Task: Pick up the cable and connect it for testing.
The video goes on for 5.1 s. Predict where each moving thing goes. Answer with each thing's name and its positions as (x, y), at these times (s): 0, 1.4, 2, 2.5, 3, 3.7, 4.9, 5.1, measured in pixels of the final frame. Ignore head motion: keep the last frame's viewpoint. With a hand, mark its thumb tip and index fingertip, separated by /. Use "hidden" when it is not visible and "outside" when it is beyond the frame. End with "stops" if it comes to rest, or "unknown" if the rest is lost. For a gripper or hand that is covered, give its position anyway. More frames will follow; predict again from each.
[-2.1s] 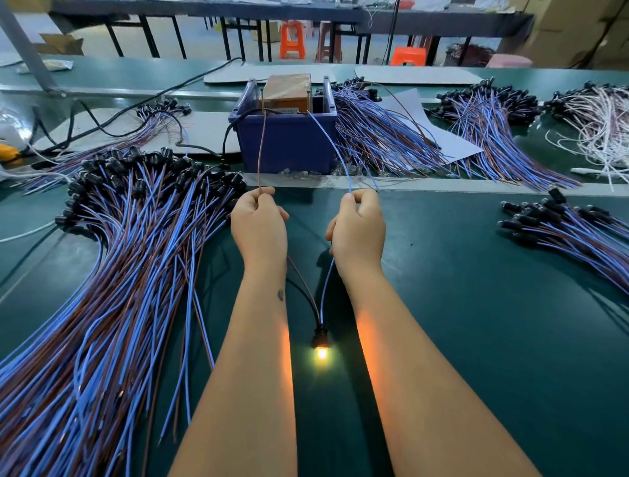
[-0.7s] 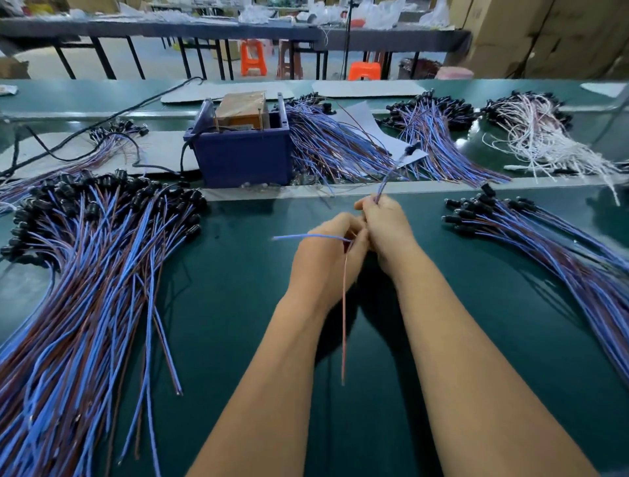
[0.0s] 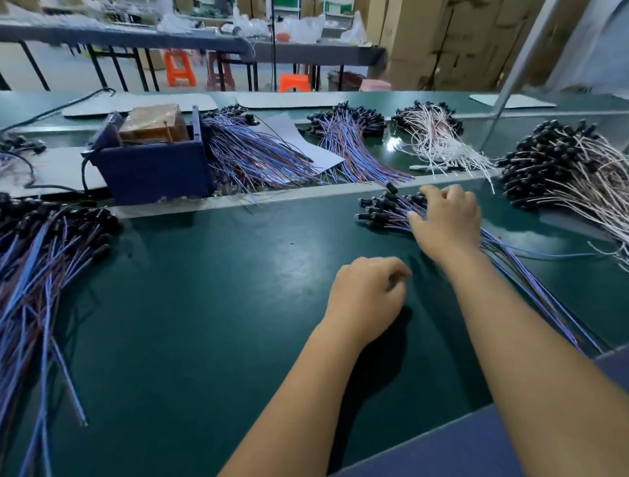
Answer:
blue and brown cable with bulb socket: hidden hidden (129, 254) (168, 260) (203, 266) (235, 196) (222, 223) (227, 252)
left hand: (395, 278)/(408, 272) (116, 259)/(102, 243) (190, 195)/(211, 209) unknown
right hand: (411, 212)/(424, 192) (211, 234)/(193, 235) (230, 195)/(184, 211) unknown

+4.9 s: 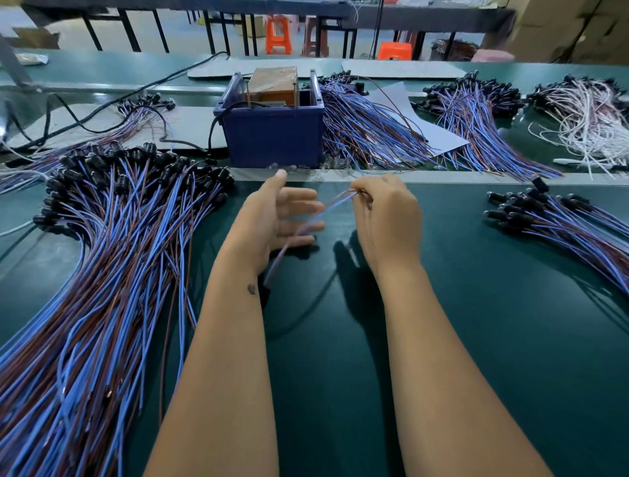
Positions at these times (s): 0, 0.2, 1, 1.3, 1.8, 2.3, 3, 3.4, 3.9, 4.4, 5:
blue and brown cable with bulb socket: (339, 200) (341, 232) (368, 236) (341, 245) (281, 257) (278, 257) (274, 255) (273, 253) stops
left hand: (286, 174)/(321, 204) (309, 189)/(343, 247) (329, 191)/(339, 204) (315, 192)/(320, 199) (256, 185)/(270, 185) (257, 185)/(272, 186) (250, 184)/(266, 188) (249, 183)/(263, 186) (244, 180)/(259, 183) (243, 180)/(258, 180) (238, 179)/(252, 180)
right hand: (360, 188)/(352, 183) (341, 201)/(327, 188) (349, 196)/(347, 180) (330, 203)/(325, 184) (353, 191)/(343, 188) (342, 181)/(333, 180) (340, 174)/(333, 174) (340, 174)/(331, 173) (343, 174)/(333, 171) (336, 173)/(327, 171) (335, 174)/(325, 171)

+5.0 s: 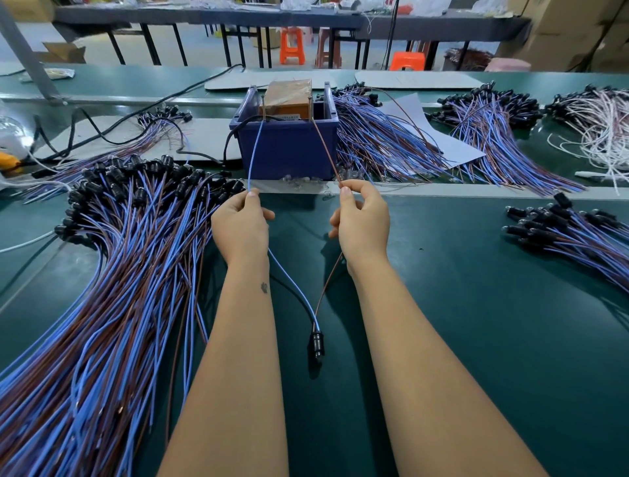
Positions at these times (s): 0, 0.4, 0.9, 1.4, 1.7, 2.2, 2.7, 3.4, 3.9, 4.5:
left hand: (252, 192)/(266, 194) (257, 193)/(272, 197) (262, 193)/(277, 198) (264, 192)/(277, 196) (264, 191)/(277, 194) (267, 192)/(280, 191) (269, 195)/(283, 192) (260, 195)/(274, 194) stops

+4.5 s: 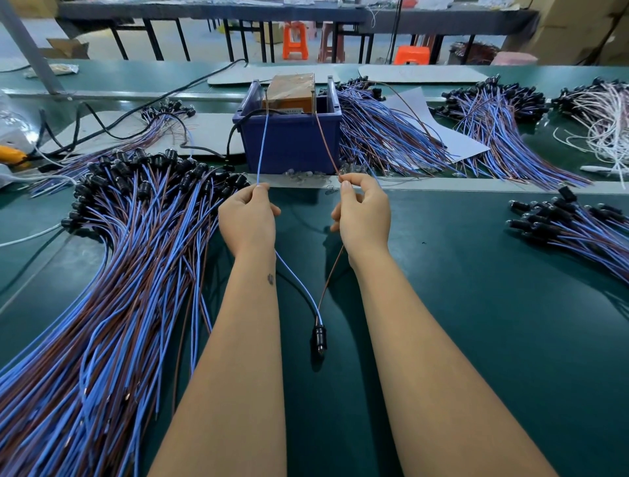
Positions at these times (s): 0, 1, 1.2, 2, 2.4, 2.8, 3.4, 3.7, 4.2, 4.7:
blue and brown cable with bulb socket: (286, 265) (295, 235) (321, 195) (385, 214) (594, 288) hidden hidden hidden hidden hidden
blue and brown cable with bulb socket: hidden hidden hidden hidden hidden hidden hidden hidden (250, 211) (355, 209)
blue and brown cable with bulb socket: hidden hidden hidden hidden hidden hidden hidden hidden (244, 214) (344, 205)
blue and brown cable with bulb socket: hidden hidden hidden hidden hidden hidden hidden hidden (242, 221) (366, 216)
left hand: (259, 190)/(273, 186) (260, 177)/(266, 183) (259, 179)/(264, 185) (356, 201)/(362, 197) (553, 322)/(592, 321) (459, 241)/(484, 241) (228, 189)/(244, 177) (217, 201)/(230, 186) (313, 205)/(324, 195) (314, 205)/(323, 206)
right hand: (349, 182)/(337, 179) (284, 229)/(289, 180) (300, 185)/(290, 177) (456, 164)/(436, 175) (560, 190)/(559, 212) (497, 200)/(514, 178) (226, 241)/(223, 199) (218, 228)/(211, 206) (313, 174)/(309, 175) (385, 221)/(387, 201)

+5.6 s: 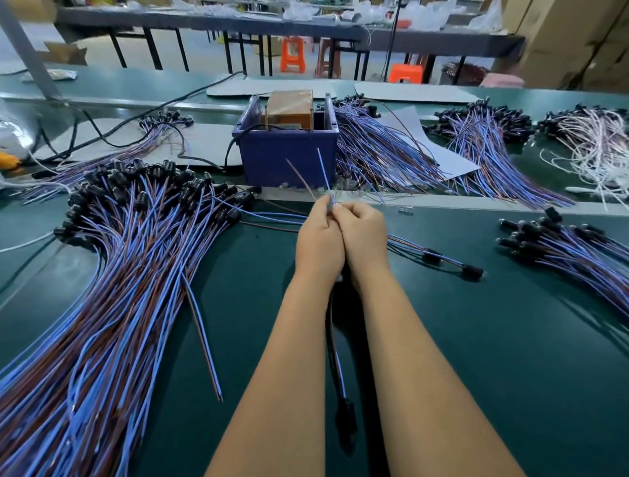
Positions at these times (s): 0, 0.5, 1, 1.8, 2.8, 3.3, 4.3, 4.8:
blue and brown cable with bulb socket: (333, 290) (338, 288) (333, 282) (332, 276) (329, 274) (331, 275) (330, 276) (316, 268)
left hand: (330, 216)/(331, 192) (286, 208)/(304, 210) (275, 220)/(291, 214) (284, 203)/(301, 207) (254, 205)/(272, 203) (252, 206)/(269, 203) (255, 205)/(272, 201) (302, 195)/(317, 201)
right hand: (334, 211)/(327, 220) (342, 211)/(332, 210) (336, 212)/(324, 202) (339, 198)/(328, 198) (337, 198)/(326, 199) (341, 199)/(330, 199) (342, 198)/(330, 197) (307, 211)/(294, 208)

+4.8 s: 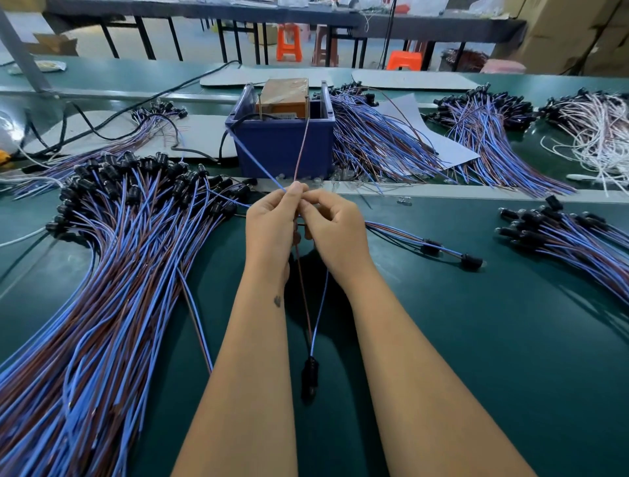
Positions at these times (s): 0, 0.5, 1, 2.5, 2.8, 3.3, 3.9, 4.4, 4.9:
blue and brown cable with bulb socket: (313, 261) (308, 218) (316, 173) outside (623, 306) stops
blue and brown cable with bulb socket: (378, 227) (378, 227) (378, 227) (378, 227) (378, 227) (322, 183) (314, 241) (323, 237) (317, 245)
left hand: (298, 186)/(313, 192) (262, 183)/(266, 199) (244, 191)/(252, 196) (475, 318)/(560, 315) (351, 222)/(370, 209) (297, 217)/(310, 212) (298, 208)/(310, 216) (301, 200)/(318, 199) (281, 199)/(301, 205)
right hand: (302, 202)/(290, 200) (278, 243)/(279, 179) (362, 171)/(346, 162) (561, 236)/(583, 217) (422, 204)/(425, 197) (371, 201)/(366, 206) (314, 235)/(301, 238) (324, 192)/(327, 201) (311, 208)/(312, 193)

